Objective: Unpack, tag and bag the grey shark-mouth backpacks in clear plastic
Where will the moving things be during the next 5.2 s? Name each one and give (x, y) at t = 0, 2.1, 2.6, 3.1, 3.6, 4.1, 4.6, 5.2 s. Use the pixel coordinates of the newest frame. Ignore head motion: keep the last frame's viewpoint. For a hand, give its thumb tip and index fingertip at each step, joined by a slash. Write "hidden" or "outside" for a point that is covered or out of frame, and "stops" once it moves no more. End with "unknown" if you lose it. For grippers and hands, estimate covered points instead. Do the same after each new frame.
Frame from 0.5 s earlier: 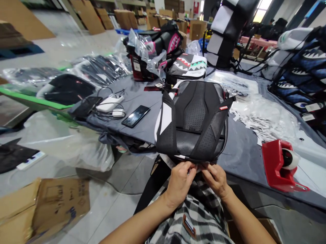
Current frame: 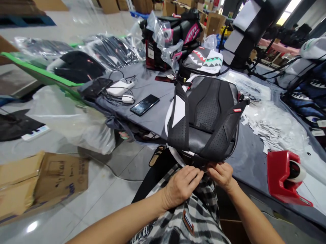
translucent white wrapping sheet: hidden hidden (312, 189) outside (231, 191) (222, 180) (239, 200) (236, 190)
right hand: (209, 168)/(207, 170) (315, 192)/(314, 197) (302, 188)/(303, 194) outside (238, 195)/(239, 191) (224, 174)/(217, 176) (236, 174)/(231, 171) (237, 173)/(232, 174)

